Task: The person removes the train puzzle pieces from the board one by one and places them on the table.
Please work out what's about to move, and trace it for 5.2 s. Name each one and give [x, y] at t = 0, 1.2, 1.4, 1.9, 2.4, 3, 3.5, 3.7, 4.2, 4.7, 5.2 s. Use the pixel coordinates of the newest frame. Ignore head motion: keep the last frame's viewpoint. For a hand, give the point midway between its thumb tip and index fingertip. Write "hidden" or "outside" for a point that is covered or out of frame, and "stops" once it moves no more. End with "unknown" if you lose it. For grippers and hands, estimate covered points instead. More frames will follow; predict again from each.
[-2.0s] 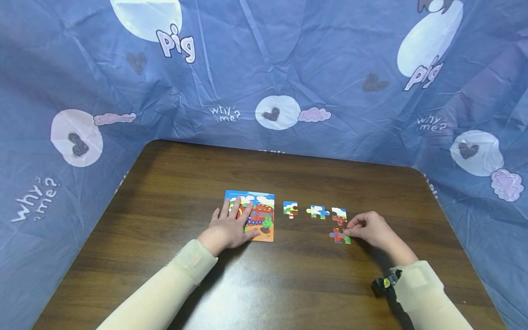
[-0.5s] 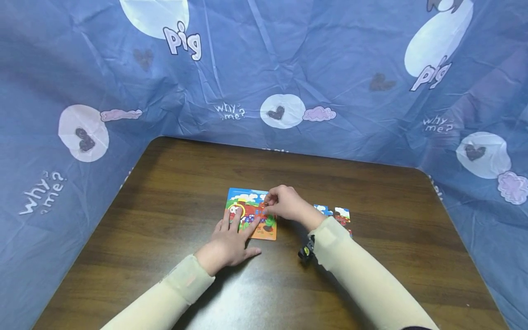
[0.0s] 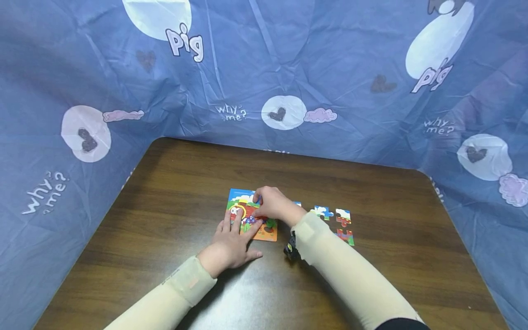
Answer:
red train-body puzzle piece with green and blue tabs: [251, 214] [252, 212] [255, 211] [281, 204] [302, 215] [322, 230] stops
right hand: [251, 206] [251, 203] [255, 201] [279, 197] [300, 207] [318, 220] [317, 224] [317, 224] [320, 229] stops

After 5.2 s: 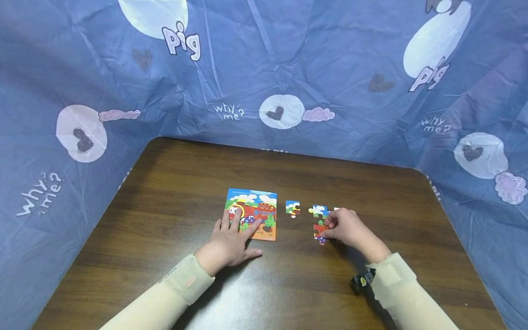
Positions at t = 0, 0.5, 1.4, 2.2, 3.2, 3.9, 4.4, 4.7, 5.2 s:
train-face puzzle piece: [234, 213] [234, 213] [234, 213] [234, 212] [235, 212] [234, 211] [244, 206] [254, 205] [277, 206]
left hand: [258, 231] [265, 234] [268, 243] stops
right hand: [319, 229] [315, 215] [242, 205] [238, 209] [239, 206] [239, 205] [248, 202] [258, 200] [280, 202]

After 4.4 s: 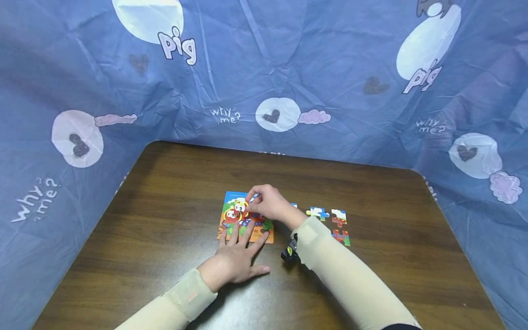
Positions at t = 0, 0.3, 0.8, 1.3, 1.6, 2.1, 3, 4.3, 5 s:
train-face puzzle piece: [241, 209] [251, 207] [274, 209] [291, 221] [293, 229] [293, 230] [292, 230] hidden hidden
right hand: [245, 204] [255, 202] [277, 204] [292, 216] [294, 223] [294, 225] [292, 223] [258, 226] [258, 223]

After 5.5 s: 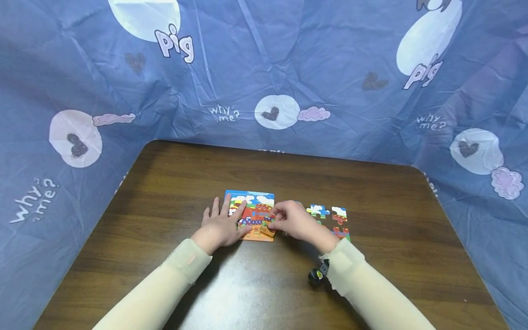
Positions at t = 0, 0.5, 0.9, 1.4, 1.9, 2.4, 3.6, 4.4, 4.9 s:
orange corner puzzle piece with cactus and rock: [268, 228] [289, 232] [308, 240] [336, 256] [344, 260] stops
right hand: [266, 220] [286, 225] [304, 234] [332, 248] [339, 251] [342, 251] [334, 232] [273, 219] [248, 223]

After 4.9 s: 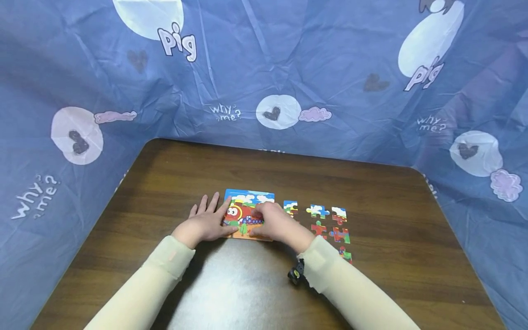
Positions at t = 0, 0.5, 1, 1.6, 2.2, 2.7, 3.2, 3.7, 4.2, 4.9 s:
orange edge puzzle piece with cactus and wheels: [246, 229] [246, 229] [245, 228] [249, 227] [280, 226] [298, 232] [311, 241] [321, 254] stops
right hand: [249, 223] [249, 226] [249, 224] [254, 221] [282, 221] [298, 226] [311, 235] [319, 245] [322, 246] [321, 238]

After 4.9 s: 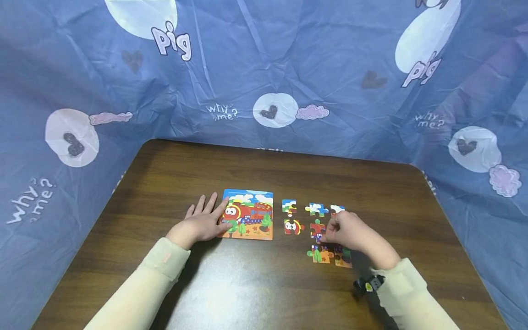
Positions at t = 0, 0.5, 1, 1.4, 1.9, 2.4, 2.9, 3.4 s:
corner puzzle piece with cactus and train front: [229, 229] [229, 229] [229, 229] [229, 227] [230, 225] [233, 227] [273, 236] [291, 250]
right hand: [320, 236] [289, 221] [245, 219] [231, 221] [231, 220] [233, 215] [273, 223] [290, 237]

